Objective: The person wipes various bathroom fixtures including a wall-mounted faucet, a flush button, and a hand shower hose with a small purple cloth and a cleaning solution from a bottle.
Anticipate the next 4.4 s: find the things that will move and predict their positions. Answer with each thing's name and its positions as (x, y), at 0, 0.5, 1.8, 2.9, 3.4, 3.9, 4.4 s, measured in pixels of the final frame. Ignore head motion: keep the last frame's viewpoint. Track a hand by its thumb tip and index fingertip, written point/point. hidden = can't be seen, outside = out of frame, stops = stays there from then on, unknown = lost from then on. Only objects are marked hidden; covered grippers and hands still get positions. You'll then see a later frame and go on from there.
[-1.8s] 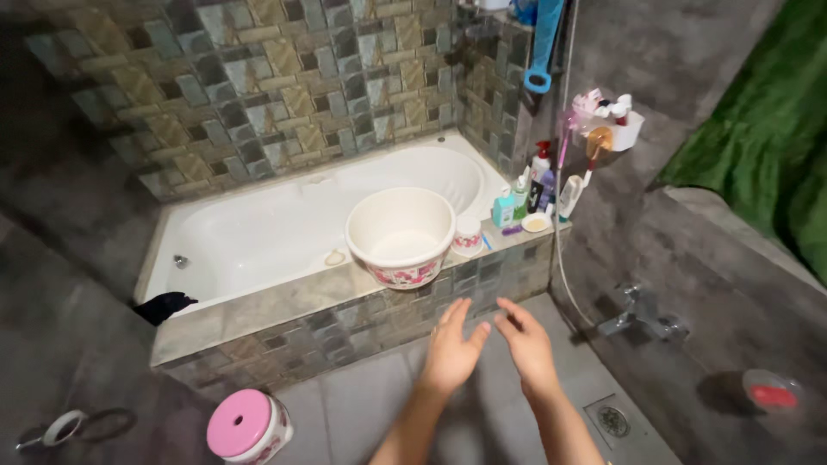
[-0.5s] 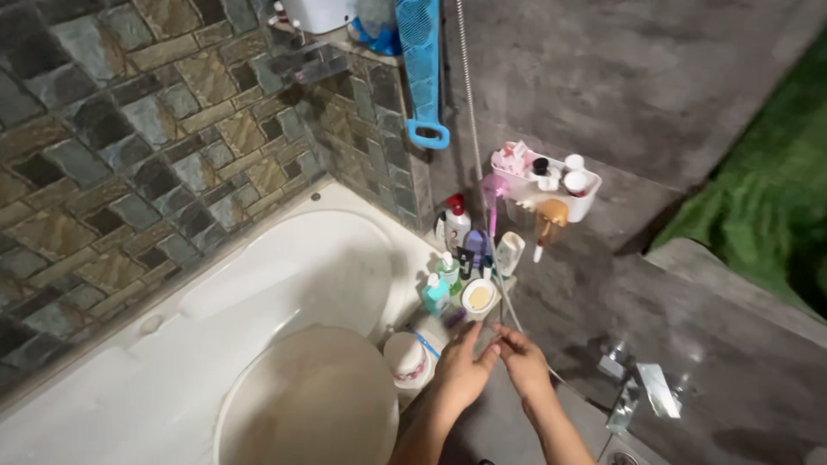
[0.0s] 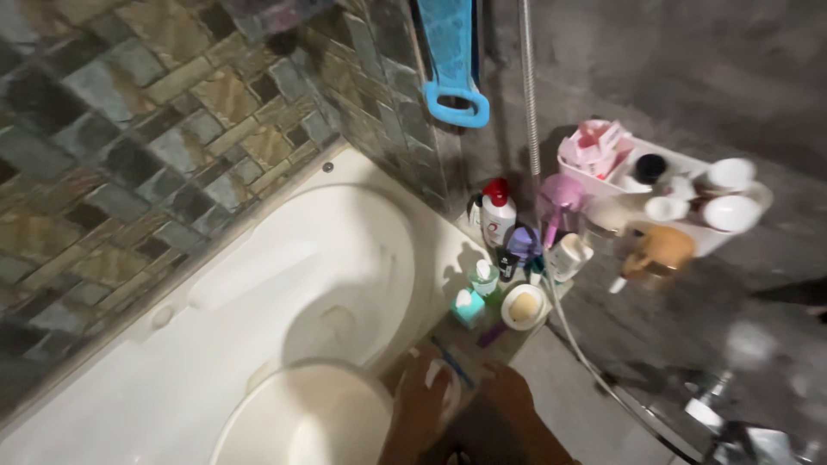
blue and yellow toothbrush: (451, 362) (463, 321) (605, 275) hidden (605, 238) stops
left hand: (445, 383)/(436, 367) (448, 356)/(440, 334) (518, 331)/(517, 312) (530, 324)/(526, 304) (489, 321)/(488, 307) (472, 343)/(473, 328) (446, 336)/(448, 324)
right hand: (484, 384)/(484, 376) (466, 348)/(470, 337) (607, 311)/(598, 298) (618, 262)/(623, 251) (582, 282)/(595, 272) (482, 361)/(499, 335) (471, 359)/(480, 352)

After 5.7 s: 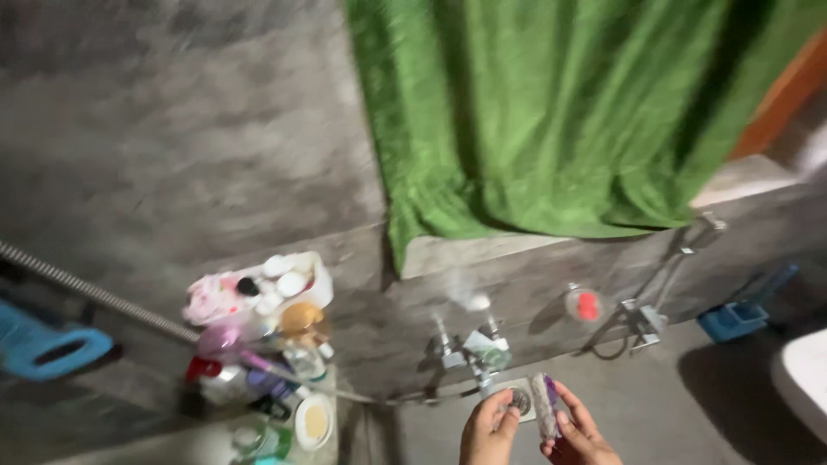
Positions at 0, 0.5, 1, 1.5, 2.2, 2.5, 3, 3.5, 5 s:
small purple scrub brush: (545, 406) outside outside outside outside outside outside outside (715, 122)
white bottle with green label: hidden hidden outside outside outside outside outside outside (742, 141)
white bottle cap: hidden hidden outside outside outside outside outside hidden (768, 99)
left hand: (515, 412)/(507, 394) (758, 386)/(745, 360) outside outside outside outside outside outside (720, 172)/(702, 150)
right hand: (560, 418)/(552, 385) outside/(802, 378) outside outside outside outside outside outside (703, 140)/(701, 127)

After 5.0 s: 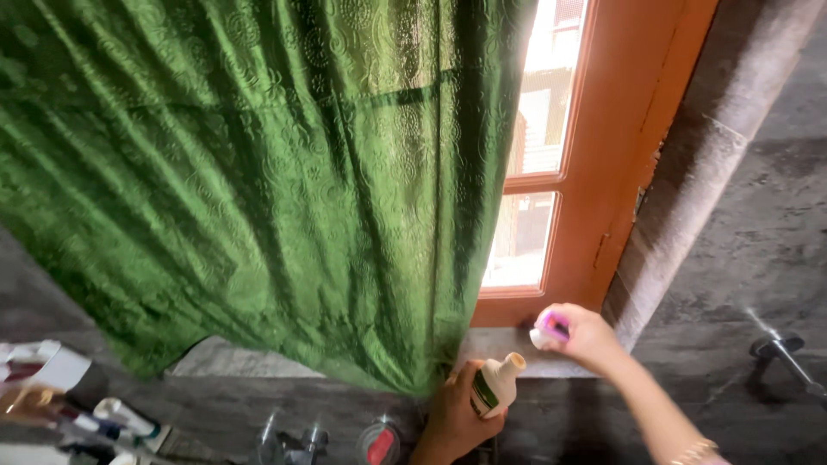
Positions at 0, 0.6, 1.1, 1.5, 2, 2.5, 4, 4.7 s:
small purple scrub brush: (552, 328) (563, 339) (575, 337) (608, 346) (592, 377) (569, 320) (539, 293) (547, 290)
white bottle with green label: (492, 387) (494, 365) (515, 350) (525, 345) (538, 322) (531, 352) (533, 332) (543, 324)
left hand: (504, 409)/(489, 371) (503, 383)/(493, 349) (514, 360)/(515, 333) (539, 337)/(541, 331) (564, 341)/(561, 331) (541, 357)/(526, 329) (545, 350)/(532, 316) (560, 337)/(546, 313)
right hand: (543, 345)/(545, 327) (541, 344)/(553, 331) (568, 342)/(585, 317) (603, 340)/(604, 337) (601, 355)/(585, 368) (565, 320)/(584, 303) (526, 302)/(543, 293) (536, 298)/(557, 278)

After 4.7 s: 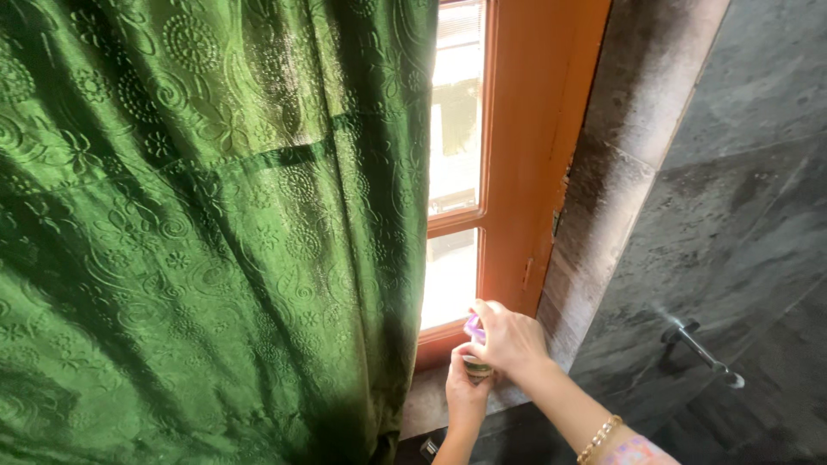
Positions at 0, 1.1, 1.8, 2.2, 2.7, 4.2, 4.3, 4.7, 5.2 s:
small purple scrub brush: (476, 329) (475, 325) (478, 318) (515, 340) (666, 345) (681, 311) (696, 307) (674, 315) (678, 308)
left hand: (497, 372)/(477, 350) (501, 361)/(484, 342) (499, 363)/(481, 343) (485, 366)/(469, 347) (504, 395)/(482, 381) (622, 358)/(624, 340) (622, 358)/(624, 340) (632, 357)/(631, 338) (633, 358)/(633, 341)
right hand: (466, 341)/(482, 314) (472, 341)/(473, 316) (481, 335)/(477, 303) (492, 356)/(512, 316) (665, 338)/(670, 333) (707, 320)/(691, 310) (715, 320)/(696, 308) (703, 325)/(685, 313) (678, 319)/(679, 306)

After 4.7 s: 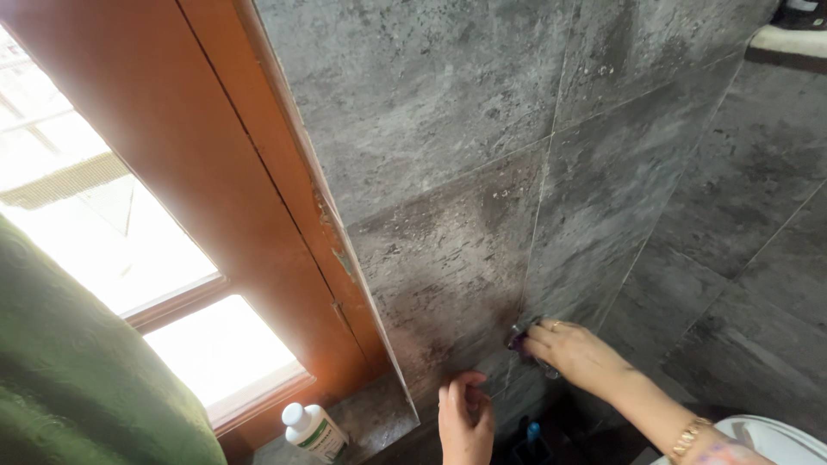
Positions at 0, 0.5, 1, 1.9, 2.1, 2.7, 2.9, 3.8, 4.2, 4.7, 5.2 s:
small purple scrub brush: (522, 341) (526, 331) (549, 356) (570, 378) (570, 382) (562, 374) (570, 360) (588, 374) (569, 357) (580, 384) (578, 363)
left hand: (483, 400)/(479, 379) (485, 400)/(482, 381) (479, 399)/(475, 381) (506, 391)/(505, 373) (526, 390)/(532, 365) (529, 403)/(535, 377) (528, 402)/(531, 374) (521, 403)/(520, 375) (519, 403)/(518, 374) (502, 406)/(503, 377) (514, 411)/(519, 386)
right hand: (551, 348)/(532, 337) (527, 344)/(526, 328) (542, 364)/(541, 352) (567, 362)/(566, 365) (571, 372)/(571, 368) (571, 361)/(571, 357) (565, 353)/(566, 347) (579, 368)/(589, 366) (565, 358)/(571, 351) (568, 400)/(557, 376) (577, 357)/(578, 351)

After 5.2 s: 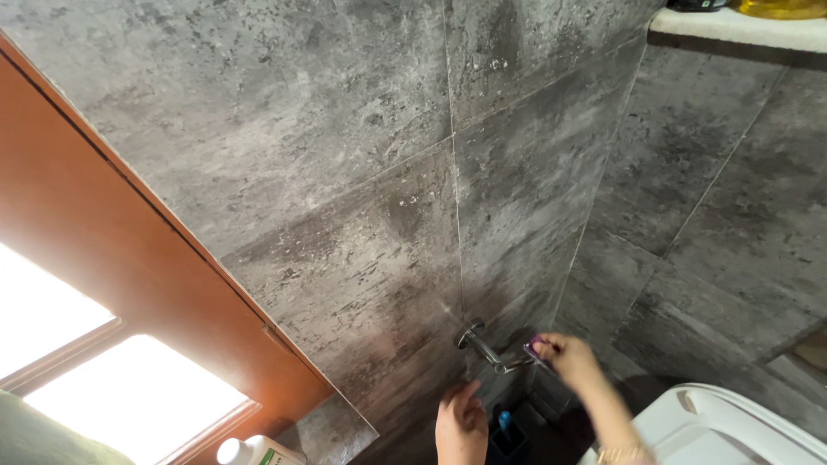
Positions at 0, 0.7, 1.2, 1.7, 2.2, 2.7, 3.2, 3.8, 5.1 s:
small purple scrub brush: (538, 351) (534, 349) (549, 368) (531, 379) (509, 376) (473, 382) (519, 382) (489, 330) (528, 366)
left hand: (473, 411)/(477, 385) (459, 415)/(459, 384) (470, 414)/(469, 385) (479, 414)/(473, 385) (460, 421)/(456, 394) (435, 430)/(433, 402) (429, 447)/(427, 416) (435, 449)/(436, 422) (436, 435)/(437, 408)
right hand: (535, 346)/(537, 339) (514, 342)/(525, 344) (542, 353)/(548, 356) (539, 362)/(532, 366) (527, 363)/(524, 360) (476, 401)/(479, 392) (513, 403)/(504, 387) (481, 334)/(484, 321) (532, 363)/(528, 358)

